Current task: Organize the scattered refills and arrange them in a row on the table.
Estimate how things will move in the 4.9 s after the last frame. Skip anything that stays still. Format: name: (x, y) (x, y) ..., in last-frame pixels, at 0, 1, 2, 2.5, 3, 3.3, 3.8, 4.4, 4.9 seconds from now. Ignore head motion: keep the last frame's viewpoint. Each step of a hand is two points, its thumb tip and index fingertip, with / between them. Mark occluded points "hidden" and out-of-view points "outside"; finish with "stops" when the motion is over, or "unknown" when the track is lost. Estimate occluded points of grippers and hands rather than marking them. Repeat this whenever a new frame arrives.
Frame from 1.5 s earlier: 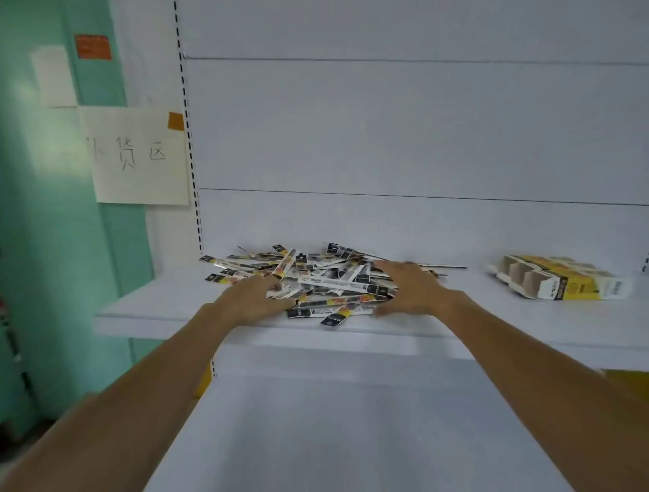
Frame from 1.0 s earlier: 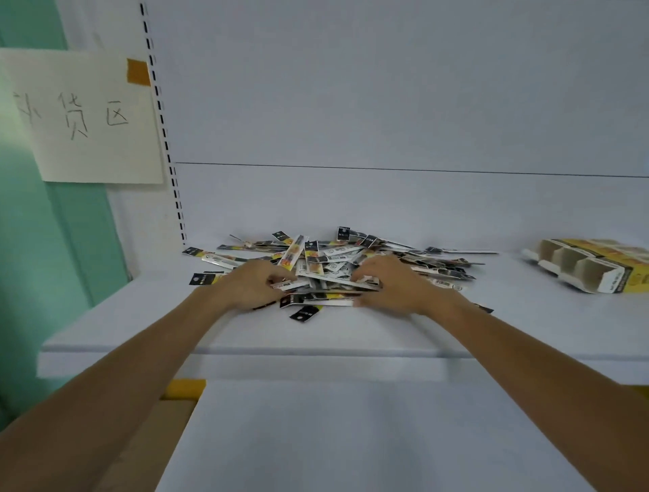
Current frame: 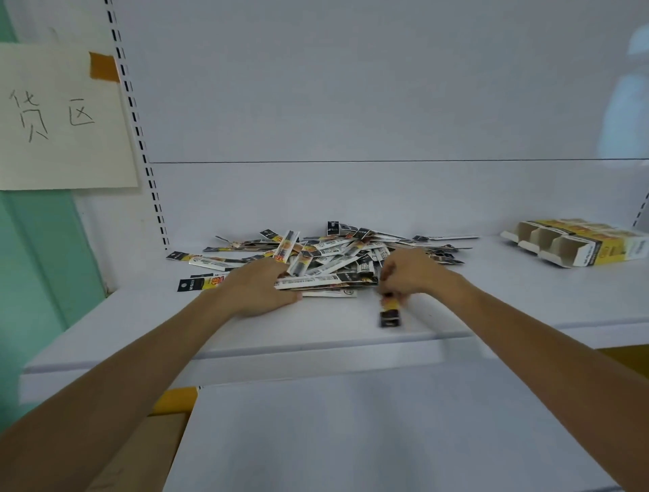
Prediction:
large pile of packaged pen refills: (319, 266) (317, 273) (305, 272) (319, 272) (319, 274) (318, 274) (325, 274) (318, 278) (316, 276)
left hand: (303, 292)/(281, 286) (327, 308)/(308, 263) (339, 307)/(319, 273) (341, 310)/(318, 272) (349, 316)/(316, 269) (349, 318)/(312, 252) (352, 320)/(319, 283) (350, 318)/(319, 264) (345, 317)/(322, 265)
right hand: (377, 288)/(382, 286) (355, 269)/(339, 267) (313, 277)/(314, 271) (379, 274)/(354, 272) (319, 262)/(320, 251) (352, 249)/(348, 241) (362, 268)/(354, 253) (359, 269)/(337, 246) (327, 260)/(317, 245)

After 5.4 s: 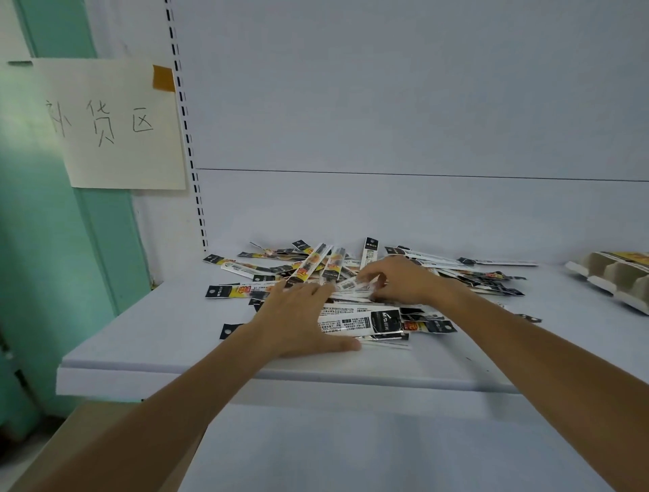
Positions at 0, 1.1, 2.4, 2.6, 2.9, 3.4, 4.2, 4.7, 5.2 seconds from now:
large pile of packaged pen refills: (338, 297) (335, 296) (318, 299) (304, 296) (306, 298) (325, 298) (328, 301) (328, 296) (324, 288)
left hand: (361, 341)/(337, 284) (356, 338)/(337, 288) (337, 341)/(325, 250) (273, 252)/(253, 231) (229, 268)/(216, 280) (269, 274)/(260, 265) (318, 348)/(321, 273) (320, 330)/(324, 275) (317, 313)/(319, 269)
right hand: (370, 298)/(355, 278) (374, 287)/(351, 268) (312, 317)/(313, 282) (324, 300)/(328, 267) (338, 318)/(347, 279) (396, 274)/(398, 263) (342, 266)/(359, 288) (311, 270)/(309, 239) (313, 263)/(311, 259)

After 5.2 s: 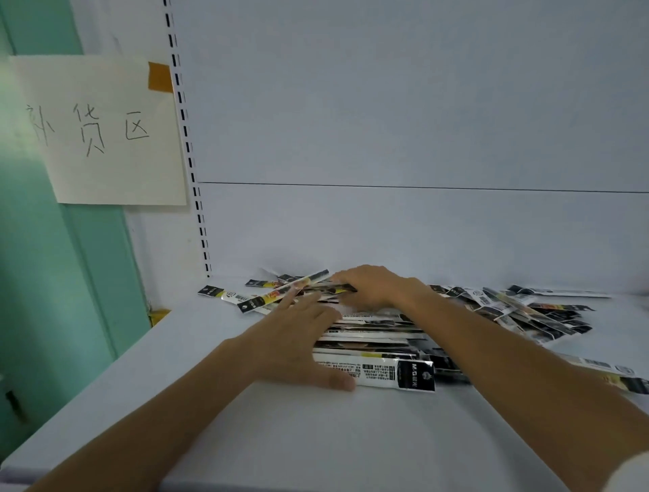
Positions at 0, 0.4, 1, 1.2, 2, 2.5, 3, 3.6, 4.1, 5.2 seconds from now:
large pile of packaged pen refills: (355, 333) (357, 329) (355, 329) (355, 327) (355, 330) (352, 328) (339, 333) (331, 335) (341, 332) (339, 333)
left hand: (357, 384)/(349, 310) (365, 383)/(342, 298) (360, 386)/(342, 291) (361, 384)/(346, 287) (367, 386)/(337, 277) (360, 384)/(339, 293) (271, 261)/(259, 249) (256, 282)/(248, 305) (263, 249)/(268, 272) (283, 244)/(281, 257)
right hand: (337, 296)/(333, 290) (365, 272)/(376, 271) (385, 280)/(379, 287) (426, 306)/(396, 296) (361, 289)/(355, 261) (396, 286)/(395, 303) (397, 276)/(399, 276) (390, 282)/(392, 294) (399, 271)/(401, 282) (382, 261)/(387, 286)

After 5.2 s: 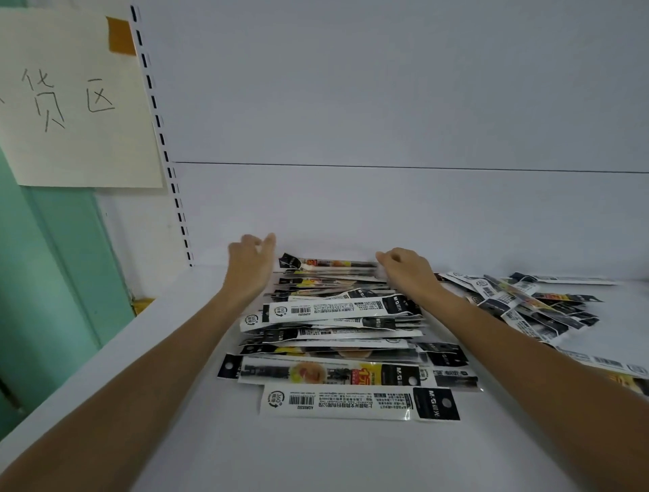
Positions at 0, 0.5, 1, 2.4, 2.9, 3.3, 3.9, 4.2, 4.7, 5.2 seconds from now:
large pile of packaged pen refills: (333, 327) (342, 329) (345, 333) (331, 318) stops
small bunch of packaged pen refills: (527, 307) (527, 307) (527, 307) (550, 326) (547, 312) (550, 320) (553, 317) (573, 323) (567, 327) (593, 325)
left hand: (271, 232)/(269, 245) (260, 224)/(271, 243) (310, 302)/(323, 322) (544, 359)/(507, 299) (523, 337)/(530, 321) (509, 299)/(492, 260) (487, 332)/(498, 303) (473, 336)/(503, 311) (537, 344)/(494, 285) (518, 325)/(499, 241)
right hand: (379, 250)/(384, 276) (418, 244)/(405, 259) (403, 290)/(389, 293) (585, 367)/(568, 283) (557, 331)/(520, 277) (539, 328)/(517, 315) (551, 327)/(542, 273) (586, 282)/(552, 252) (537, 284)/(550, 298) (547, 300)/(562, 308)

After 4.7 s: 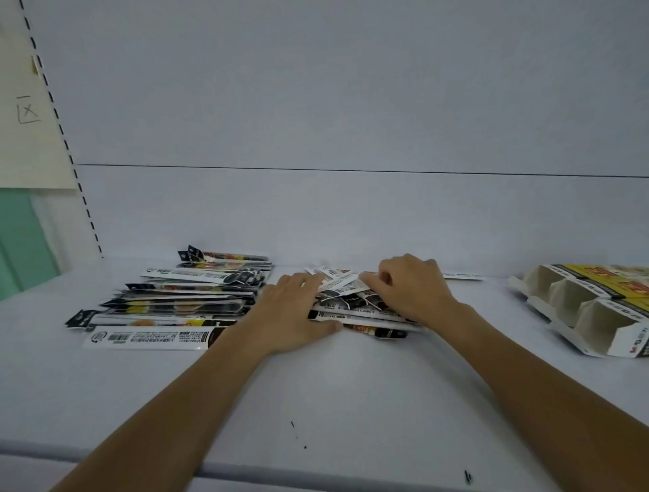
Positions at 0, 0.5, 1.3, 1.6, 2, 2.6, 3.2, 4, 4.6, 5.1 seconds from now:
large pile of packaged pen refills: (188, 299) (188, 299) (188, 299) (188, 299) (188, 299) (207, 298) (208, 301) (208, 300) (178, 302) (178, 302)
small bunch of packaged pen refills: (350, 302) (352, 296) (343, 300) (345, 301) (359, 302) (296, 281) (223, 296) (223, 296) (315, 302) (376, 309)
left hand: (344, 322)/(328, 272) (332, 305)/(315, 229) (322, 312)/(328, 281) (327, 312)/(339, 280) (365, 318)/(363, 272) (192, 269)/(201, 248) (103, 243)/(128, 259) (143, 234)/(171, 249) (315, 297)/(324, 278) (376, 321)/(369, 290)
right hand: (362, 270)/(382, 285) (366, 284)/(386, 293) (356, 332)/(343, 268) (353, 324)/(339, 266) (347, 323)/(356, 286) (342, 270)/(349, 256) (170, 287)/(186, 259) (239, 266)/(264, 257) (411, 278)/(404, 259) (395, 297)/(388, 269)

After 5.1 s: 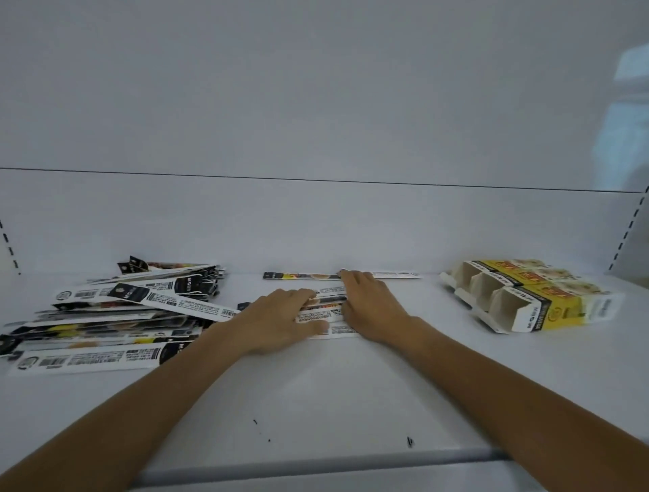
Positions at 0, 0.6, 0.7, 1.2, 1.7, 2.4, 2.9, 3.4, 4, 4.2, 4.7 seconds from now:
large pile of packaged pen refills: (127, 317) (127, 317) (127, 317) (127, 317) (146, 313) (151, 314) (151, 314) (150, 311) (154, 311) (149, 310) (116, 321)
small bunch of packaged pen refills: (330, 307) (317, 294) (314, 293) (295, 290) (296, 286) (62, 240) hidden hidden hidden hidden hidden
left hand: (330, 319)/(322, 291) (292, 310)/(286, 288) (288, 308)/(286, 296) (291, 298)/(272, 250) (185, 318)/(198, 299) (29, 234)/(41, 234) (32, 238)/(64, 250) (101, 240)/(124, 258) (89, 233)/(112, 250) (89, 232)/(120, 244) (53, 268)/(71, 279)
right hand: (346, 296)/(339, 271) (356, 285)/(353, 279) (338, 285)/(337, 275) (292, 316)/(299, 292) (314, 300)/(315, 290) (154, 259)/(159, 251) (208, 232)/(235, 235) (198, 252)/(202, 269) (199, 236)/(217, 247) (191, 235)/(209, 246) (189, 255)/(184, 274)

